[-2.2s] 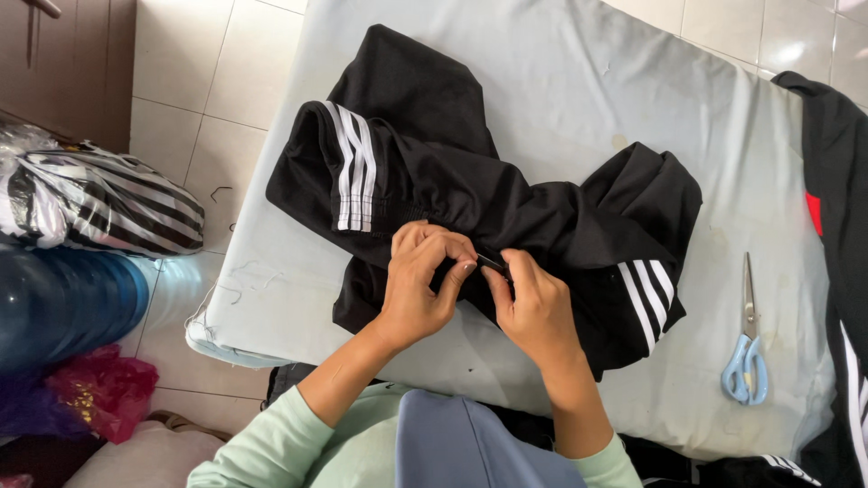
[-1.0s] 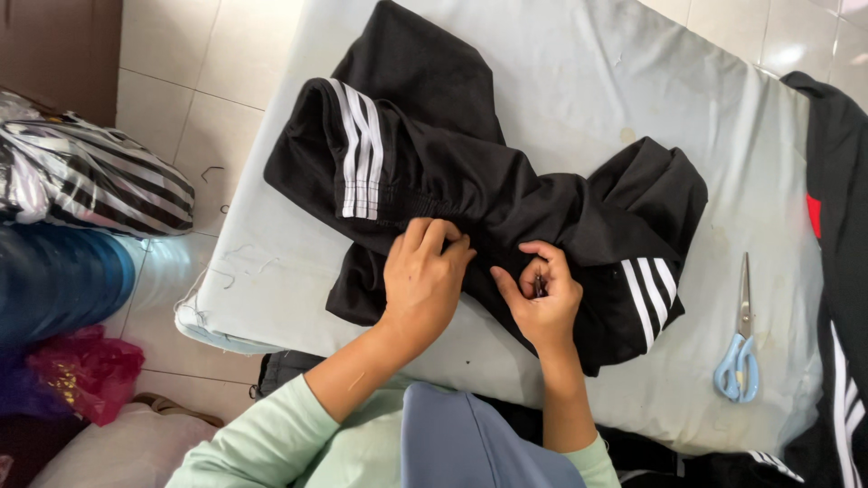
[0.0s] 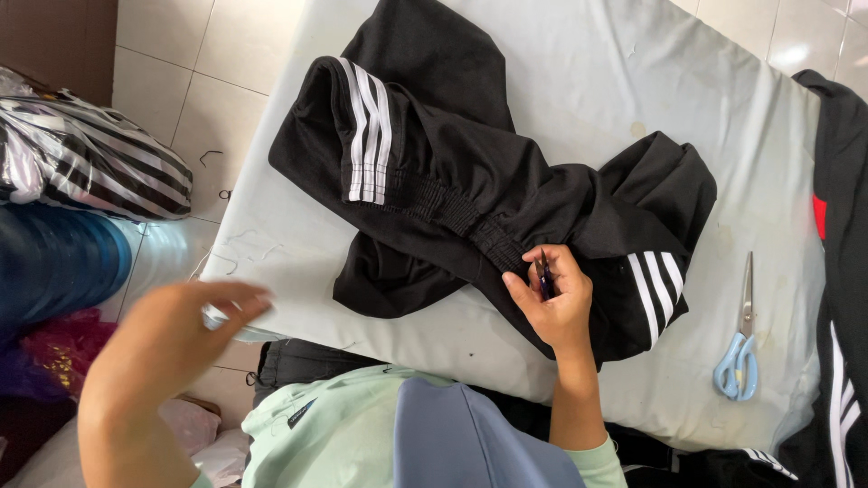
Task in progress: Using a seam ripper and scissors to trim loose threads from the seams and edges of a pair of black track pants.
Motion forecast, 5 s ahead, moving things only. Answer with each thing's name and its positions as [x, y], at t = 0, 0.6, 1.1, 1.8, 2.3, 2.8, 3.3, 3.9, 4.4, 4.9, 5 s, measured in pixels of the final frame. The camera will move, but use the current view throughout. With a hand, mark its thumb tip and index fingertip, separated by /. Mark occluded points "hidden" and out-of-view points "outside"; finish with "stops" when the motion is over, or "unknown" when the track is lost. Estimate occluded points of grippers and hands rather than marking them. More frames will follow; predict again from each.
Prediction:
small dark thread snips: [544, 275] [547, 285] [541, 287] [508, 281] [503, 279] [522, 285] [537, 292] [537, 296] [533, 314] [529, 322] [532, 322]
left hand: [273, 304]/[278, 306] [482, 244]/[479, 242] [464, 254]/[462, 260] [471, 269]/[474, 276] [472, 272]/[475, 286] [455, 293]/[460, 307] [210, 219]/[208, 226] [475, 242]/[476, 244] [484, 268]/[478, 247] [494, 271]/[494, 252] [496, 267]/[497, 252]
right hand: [507, 274]/[527, 264] [509, 274]/[526, 264] [507, 278]/[523, 267] [493, 284]/[510, 274] [491, 280]/[503, 273] [500, 277]/[520, 270] [497, 273]/[529, 259] [537, 261]/[529, 255] [531, 274]/[527, 276] [524, 281]/[524, 284] [522, 283]/[524, 284]

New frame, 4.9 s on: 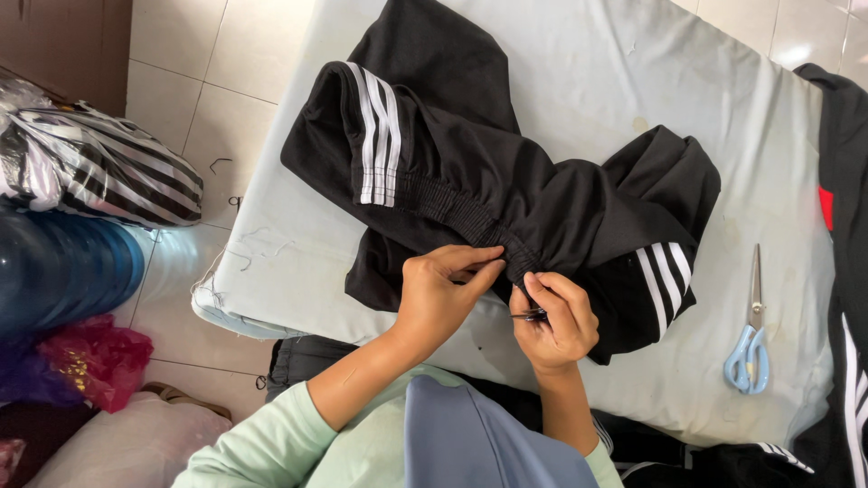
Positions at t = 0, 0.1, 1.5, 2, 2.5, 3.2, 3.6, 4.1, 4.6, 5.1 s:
black track pants with white stripes: [498, 183] [498, 183] [500, 188] [497, 190] [496, 190] [496, 189] [498, 188] [497, 207] [495, 203] [494, 199]
small dark thread snips: [533, 314] [536, 314] [540, 308] [523, 298] [507, 290] [604, 310] [537, 304] [622, 275] [556, 250] [554, 224]
left hand: [497, 265]/[497, 247] [500, 261]/[500, 246] [493, 264]/[501, 265] [477, 273]/[485, 282] [479, 274]/[484, 282] [400, 329]/[397, 348] [474, 288]/[470, 268] [429, 191]/[436, 207] [437, 209]/[446, 195] [472, 325]/[466, 316]
right hand: [528, 274]/[527, 277] [525, 276]/[527, 277] [522, 268]/[523, 268] [511, 295]/[520, 304] [501, 295]/[511, 306] [588, 289]/[576, 321] [509, 280]/[539, 254] [577, 260]/[578, 261] [519, 243]/[520, 244] [522, 227]/[524, 231]

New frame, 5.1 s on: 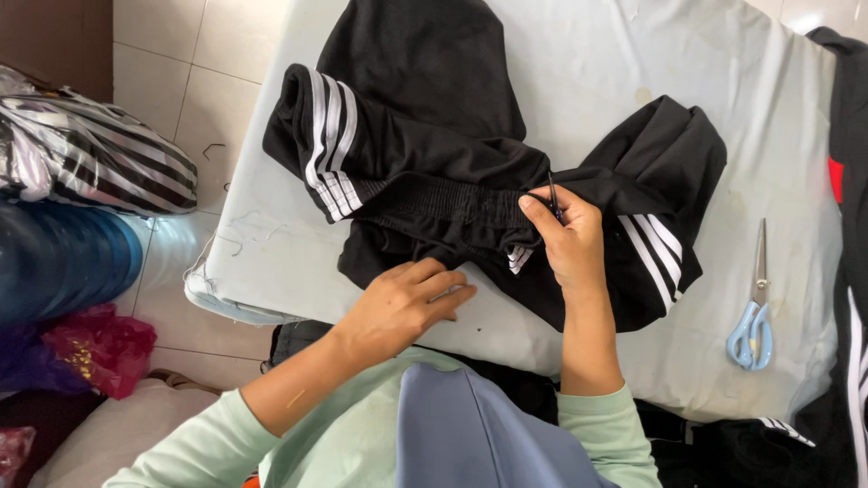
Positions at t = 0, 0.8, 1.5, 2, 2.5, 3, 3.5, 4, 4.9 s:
small dark thread snips: [555, 201] [558, 210] [559, 233] [559, 237] [570, 248] [517, 257] [505, 253] [506, 247] [523, 239]
left hand: [470, 305]/[464, 297] [200, 277]/[200, 289] [498, 218]/[495, 210] [480, 222]/[469, 230] [486, 232]/[483, 227] [483, 222]/[469, 228] [485, 228]/[468, 230] [482, 221]/[472, 225] [484, 229]/[475, 232]
right hand: [522, 204]/[524, 209] [524, 210]/[527, 214] [521, 222]/[525, 220] [520, 224]/[527, 224] [542, 232]/[557, 219] [496, 255]/[510, 246] [488, 253]/[506, 247] [492, 250]/[503, 248] [503, 242]/[516, 238]

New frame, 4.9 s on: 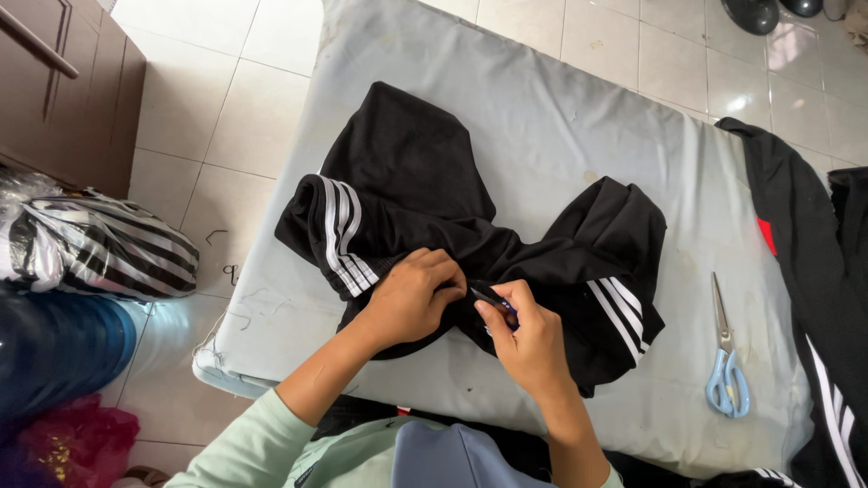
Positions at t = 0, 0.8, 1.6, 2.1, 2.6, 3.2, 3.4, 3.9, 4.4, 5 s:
small dark thread snips: [496, 301] [483, 310] [479, 319] [480, 317] [494, 296] [474, 312] [476, 313] [476, 314] [506, 296] [491, 304]
right hand: [479, 305]/[490, 301] [476, 316]/[489, 311] [469, 323]/[483, 316] [474, 322]/[484, 320] [489, 302]/[492, 291] [467, 316]/[482, 309] [465, 317]/[481, 311] [462, 313]/[476, 309] [497, 299]/[500, 298] [482, 304]/[493, 302]

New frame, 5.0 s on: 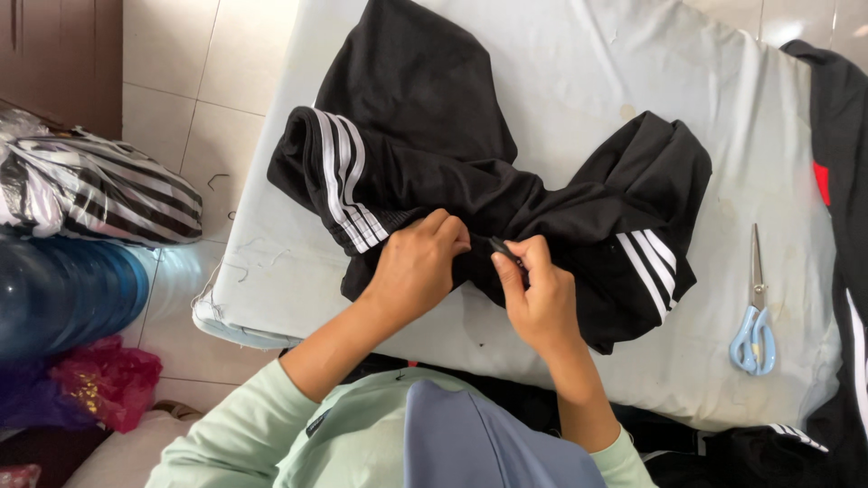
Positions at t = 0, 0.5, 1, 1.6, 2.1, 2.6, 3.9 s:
small dark thread snips: [507, 253] [485, 255] [481, 259] [520, 244] [523, 244] [529, 246] [553, 264]
left hand: [469, 241]/[456, 245] [462, 241]/[454, 245] [462, 244]/[457, 251] [455, 240]/[458, 232] [474, 241]/[466, 247] [490, 261]/[491, 247] [486, 245]/[477, 251]
right hand: [497, 254]/[510, 251] [475, 261]/[492, 256] [472, 259]/[485, 261] [526, 250]/[515, 247] [526, 251]/[516, 250] [535, 253]/[524, 248] [550, 260]/[545, 249]

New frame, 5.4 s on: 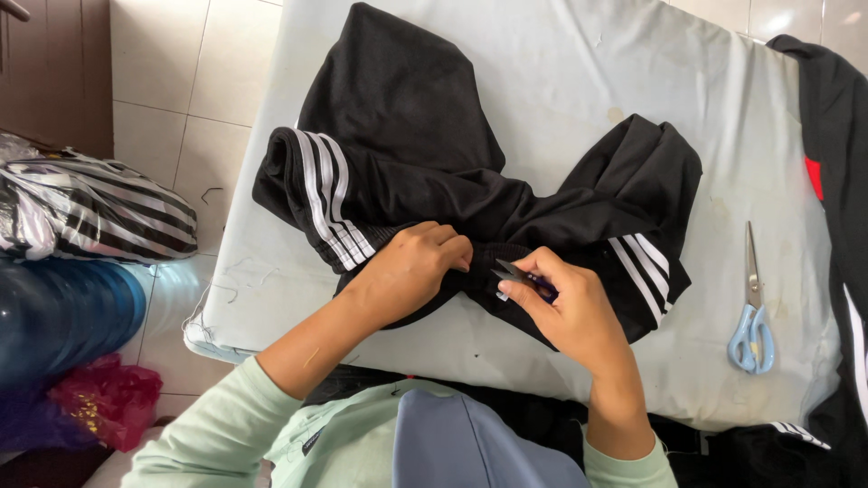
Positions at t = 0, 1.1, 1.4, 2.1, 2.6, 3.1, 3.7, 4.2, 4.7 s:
small dark thread snips: [525, 278] [499, 281] [500, 277] [496, 277] [493, 290] [535, 290] stops
left hand: [467, 258]/[461, 258] [467, 263]/[459, 263] [462, 262]/[453, 265] [458, 258]/[452, 266] [434, 265]/[434, 272] unknown
right hand: [507, 284]/[516, 275] [475, 280]/[493, 280] [476, 278]/[494, 272] [471, 277]/[488, 269] [469, 297]/[483, 282] [532, 297]/[534, 287] [528, 289]/[529, 281] stops

